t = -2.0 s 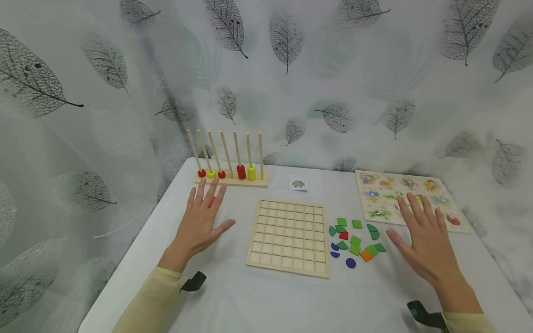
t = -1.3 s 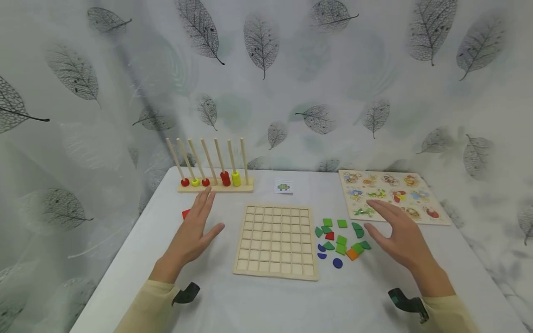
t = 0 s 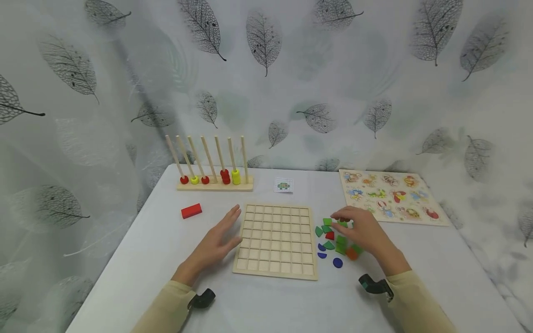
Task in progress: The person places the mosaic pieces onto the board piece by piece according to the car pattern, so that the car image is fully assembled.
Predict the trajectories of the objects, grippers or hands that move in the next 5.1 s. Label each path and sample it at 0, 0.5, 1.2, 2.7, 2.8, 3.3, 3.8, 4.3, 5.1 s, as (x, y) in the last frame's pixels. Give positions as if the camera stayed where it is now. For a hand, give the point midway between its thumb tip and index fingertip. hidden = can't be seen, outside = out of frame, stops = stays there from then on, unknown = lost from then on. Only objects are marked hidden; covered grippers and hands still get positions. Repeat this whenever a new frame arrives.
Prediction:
dark green quarter-circle tile: (326, 228) (326, 228) (325, 228) (326, 225) (326, 224) (314, 219) (300, 218) (286, 217) (273, 218)
left hand: (243, 225) (246, 230) (250, 240) stops
right hand: (333, 222) (330, 229) (329, 234) (330, 226) (330, 225) (318, 221) (303, 219) (289, 219) (275, 220)

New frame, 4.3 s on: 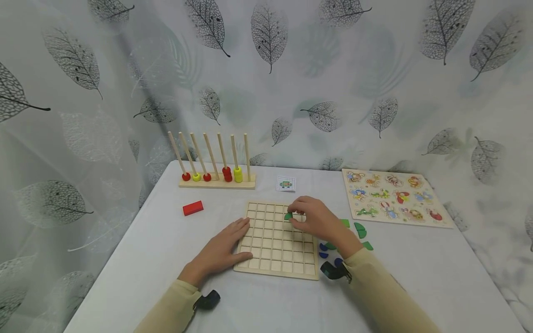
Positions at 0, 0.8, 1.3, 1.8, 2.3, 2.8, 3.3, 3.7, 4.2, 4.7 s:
dark green quarter-circle tile: (288, 216) (275, 217) (270, 219) (268, 223) stops
right hand: (291, 218) (277, 219) (272, 220) (269, 224) (270, 225) (271, 226) (272, 222) (283, 217) (311, 210) (328, 208)

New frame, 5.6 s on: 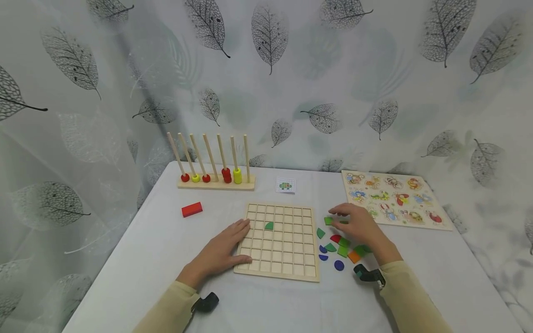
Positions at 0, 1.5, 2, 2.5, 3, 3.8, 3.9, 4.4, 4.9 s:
light green square tile: (328, 221) (329, 221) (327, 217) (323, 216) (315, 214) (301, 215) (298, 216) (290, 218) (283, 220)
right hand: (333, 218) (332, 222) (331, 219) (325, 217) (318, 215) (303, 217) (301, 217) (292, 219) (285, 222)

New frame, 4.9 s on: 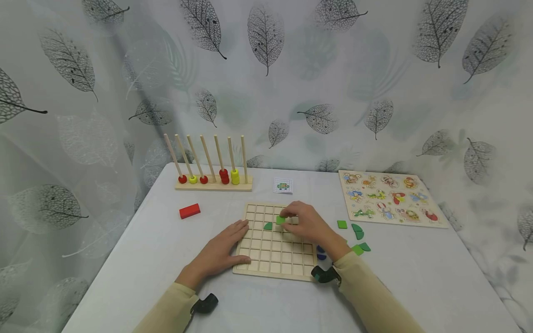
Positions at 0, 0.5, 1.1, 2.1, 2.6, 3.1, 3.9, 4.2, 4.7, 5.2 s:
right hand: (283, 222) (279, 227) (279, 228) (279, 229) (279, 228) (282, 223) (316, 212) (328, 210) (351, 211) (361, 215)

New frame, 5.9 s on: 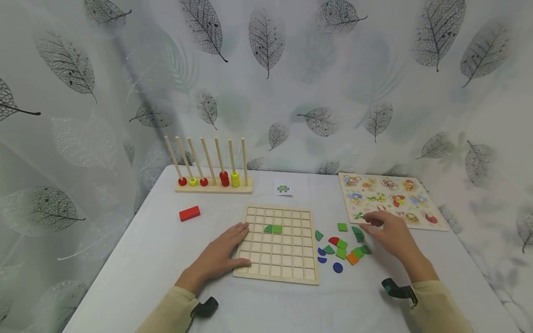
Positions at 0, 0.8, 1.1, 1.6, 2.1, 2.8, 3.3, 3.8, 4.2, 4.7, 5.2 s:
dark green quarter-circle tile: (356, 230) (355, 229) (355, 229) (354, 228) (355, 226) (351, 223) (343, 221) (337, 221) (330, 219) (320, 220) (310, 218)
right hand: (364, 223) (358, 231) (357, 231) (356, 231) (358, 228) (352, 225) (345, 223) (338, 223) (331, 223) (321, 222) (310, 221)

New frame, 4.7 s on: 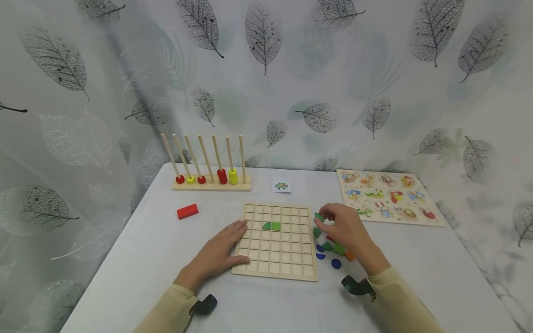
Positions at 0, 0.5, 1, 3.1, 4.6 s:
dark green quarter-circle tile: (319, 217) (308, 215) (297, 218) (286, 227) (285, 228)
right hand: (320, 220) (309, 219) (298, 220) (288, 229) (310, 218)

